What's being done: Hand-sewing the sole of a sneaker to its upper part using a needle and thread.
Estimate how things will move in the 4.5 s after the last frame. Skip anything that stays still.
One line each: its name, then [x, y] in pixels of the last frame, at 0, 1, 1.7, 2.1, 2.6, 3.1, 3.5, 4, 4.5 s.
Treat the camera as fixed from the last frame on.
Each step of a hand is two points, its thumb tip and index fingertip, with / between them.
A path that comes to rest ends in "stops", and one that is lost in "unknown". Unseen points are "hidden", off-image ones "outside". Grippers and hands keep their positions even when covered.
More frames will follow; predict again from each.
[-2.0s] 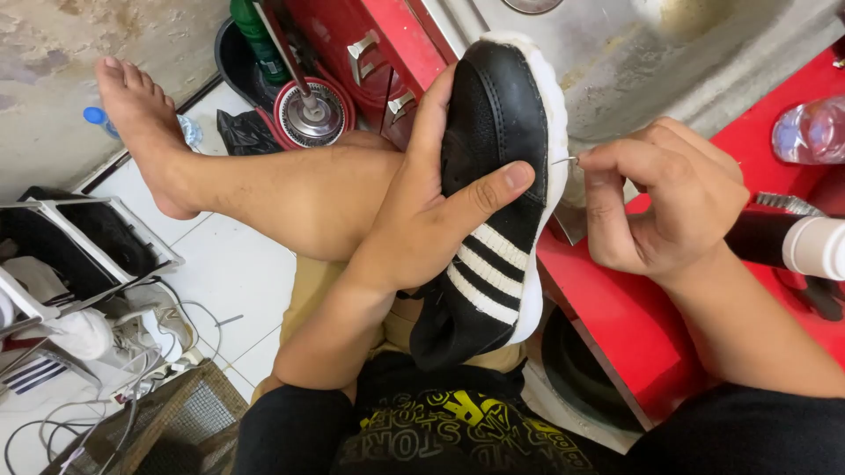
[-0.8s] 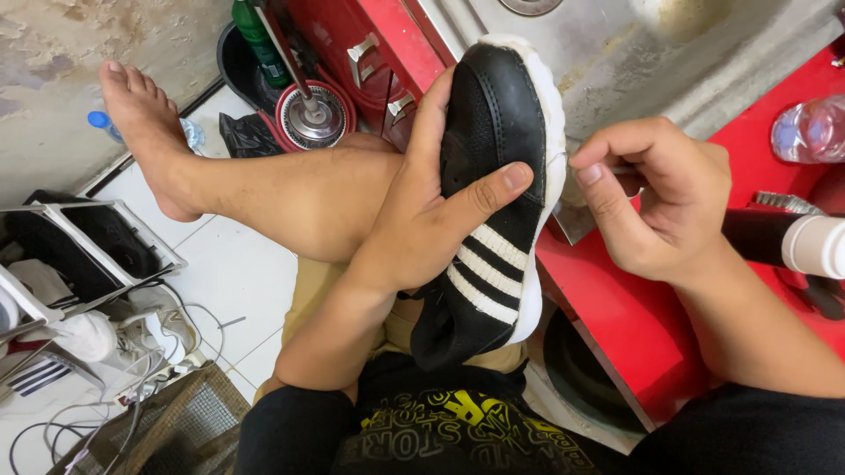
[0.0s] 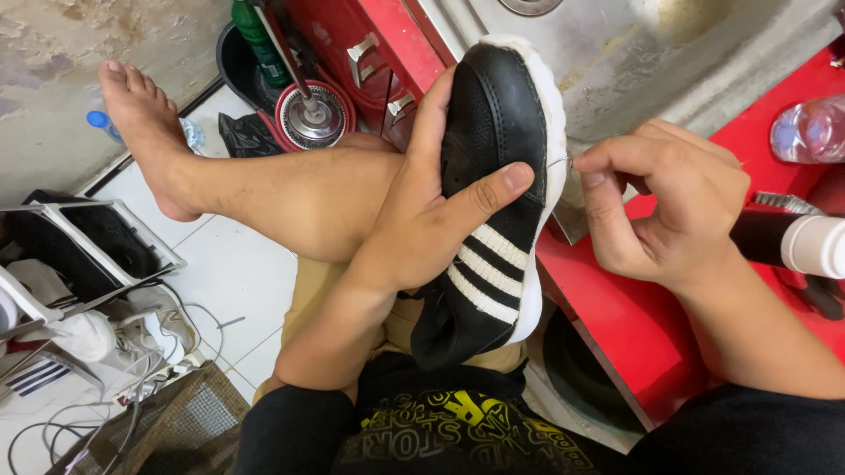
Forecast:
sewing needle with white thread: [568, 160] [567, 168] [567, 163] [567, 170] [573, 166] [571, 170] [571, 166] [593, 152] [574, 174]
right hand: [597, 157]/[590, 161] [613, 157]/[592, 167] [616, 154]/[594, 160] [618, 160]/[595, 170] [612, 147]/[599, 154] [611, 149]/[593, 159] [615, 146]/[595, 156] [631, 133]/[621, 139] [612, 151]/[595, 161]

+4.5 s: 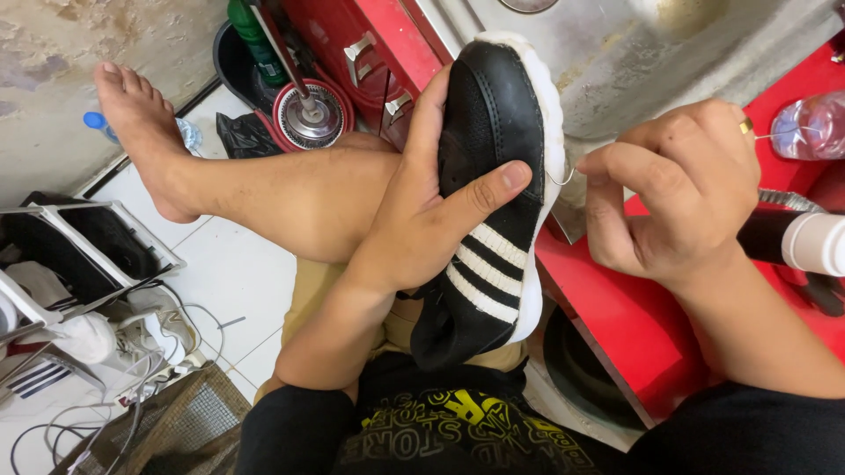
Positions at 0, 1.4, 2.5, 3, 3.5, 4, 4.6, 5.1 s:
black sneaker with white stripes: [495, 201] [495, 201] [493, 205] [510, 282] [506, 376] [508, 380] [509, 375] [495, 295]
sewing needle with white thread: [573, 172] [571, 172] [575, 210] [566, 293] [573, 409] [574, 395] [629, 375] [640, 234]
left hand: [517, 170]/[467, 63] [516, 170]/[469, 63] [519, 173]/[466, 64] [543, 256]/[511, 125] [551, 368]/[546, 238] [552, 366]/[562, 260] [545, 363]/[545, 260] [537, 257]/[518, 162]
right hand: [611, 148]/[594, 158] [614, 153]/[594, 160] [566, 171]/[561, 151] [600, 255]/[605, 256] [614, 401]/[609, 409] [577, 384]/[599, 383] [611, 367]/[631, 376] [658, 253]/[667, 226]

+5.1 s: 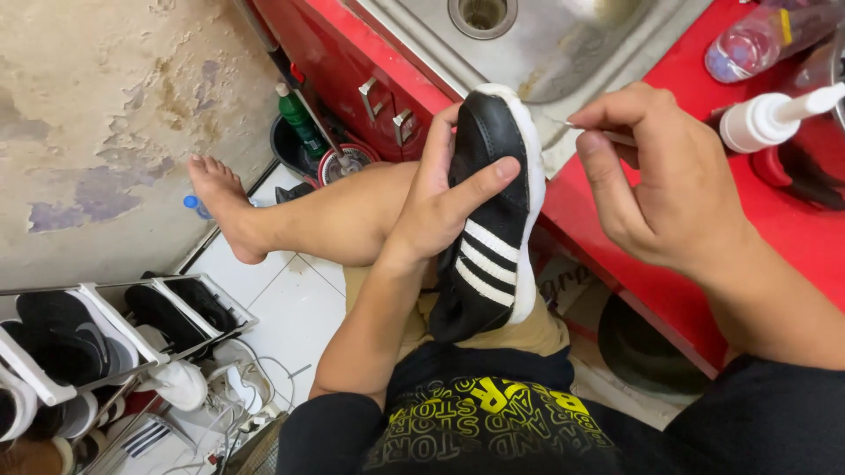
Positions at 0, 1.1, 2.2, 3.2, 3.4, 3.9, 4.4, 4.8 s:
black sneaker with white stripes: [492, 214] [494, 175] [497, 180] stops
sewing needle with white thread: [576, 127] [555, 135] [553, 139] [554, 138] [552, 134] [557, 141] stops
left hand: [509, 166]/[487, 113] [510, 120]/[504, 80] [509, 130]/[492, 82] [513, 132]/[495, 82] stops
right hand: [592, 136]/[592, 115] [582, 118]/[568, 117] [589, 118]/[562, 118] [601, 113]/[563, 118] [600, 107]/[563, 112] [594, 117]/[568, 123] [599, 108]/[566, 114] [598, 116]/[569, 121]

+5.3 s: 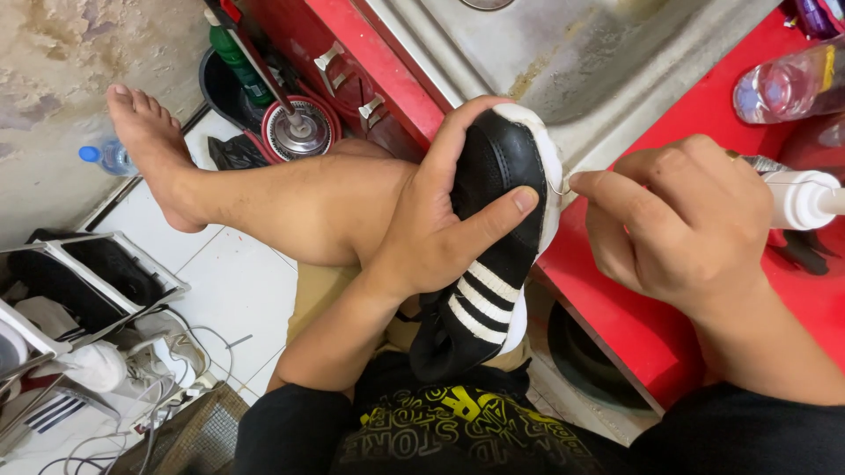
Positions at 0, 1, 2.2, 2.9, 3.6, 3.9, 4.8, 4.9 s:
sewing needle with white thread: [566, 189] [569, 195] [568, 191] [568, 181] [570, 173] stops
right hand: [622, 165]/[585, 170] [624, 168]/[590, 179] [624, 166]/[590, 171] [620, 163]/[582, 165] [601, 168]/[593, 166] stops

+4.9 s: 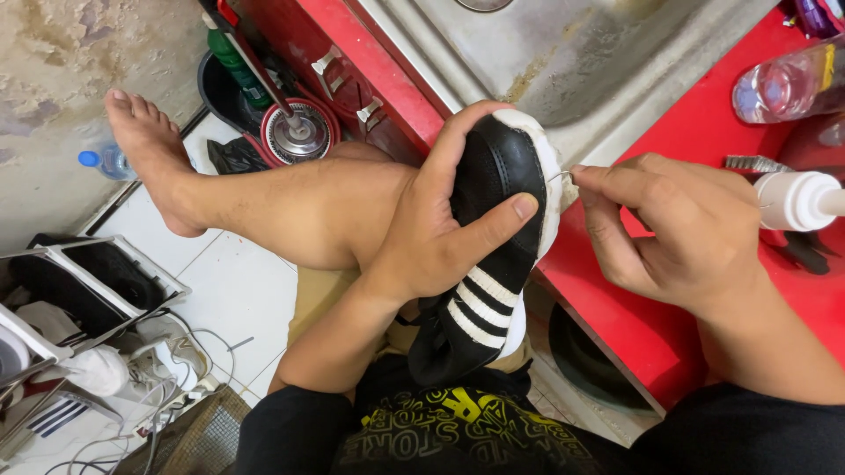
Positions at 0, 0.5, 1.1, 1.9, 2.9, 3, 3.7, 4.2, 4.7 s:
black sneaker with white stripes: [492, 247] [494, 248] [493, 248] [501, 254] [502, 254] [502, 254] [503, 255] [515, 258] [516, 260]
sewing needle with white thread: [565, 173] [569, 174] [580, 196] [568, 209] [567, 224] [581, 222] [595, 210] [616, 221] [601, 203]
left hand: [528, 197]/[510, 113] [530, 198]/[511, 115] [528, 200]/[510, 114] [545, 207]/[525, 119] [546, 206]/[527, 120] [540, 202]/[523, 116] [544, 201]/[524, 122] [560, 213]/[519, 122] [556, 211]/[517, 124]
right hand: [599, 172]/[589, 172] [602, 172]/[592, 174] [579, 189]/[580, 178] [590, 198]/[580, 190] [585, 207]/[585, 206] [582, 207]/[586, 208] [597, 197]/[590, 202] [590, 192]/[595, 197] [591, 199]/[609, 187]

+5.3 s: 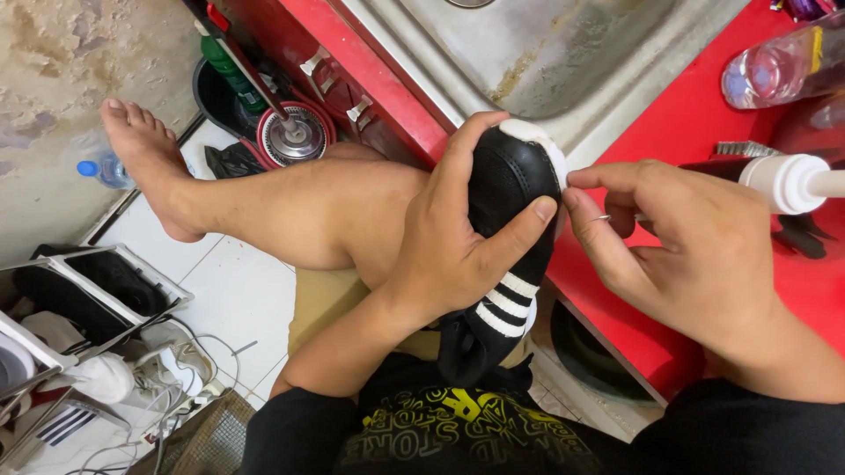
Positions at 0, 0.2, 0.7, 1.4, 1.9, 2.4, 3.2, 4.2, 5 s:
sewing needle with white thread: [605, 218] [598, 215] [579, 185] [571, 180] stops
left hand: [543, 204]/[501, 120] [546, 208]/[499, 119] [517, 191]/[487, 109] [516, 191]/[487, 109] [519, 194]/[488, 112] stops
right hand: [576, 191]/[579, 182] [575, 185]/[586, 181] [609, 179]/[609, 159] [595, 168]/[595, 157] [601, 177]/[596, 170] [605, 164]/[601, 159] [599, 163]/[599, 161] [605, 162]/[601, 161] [603, 157]/[604, 160]

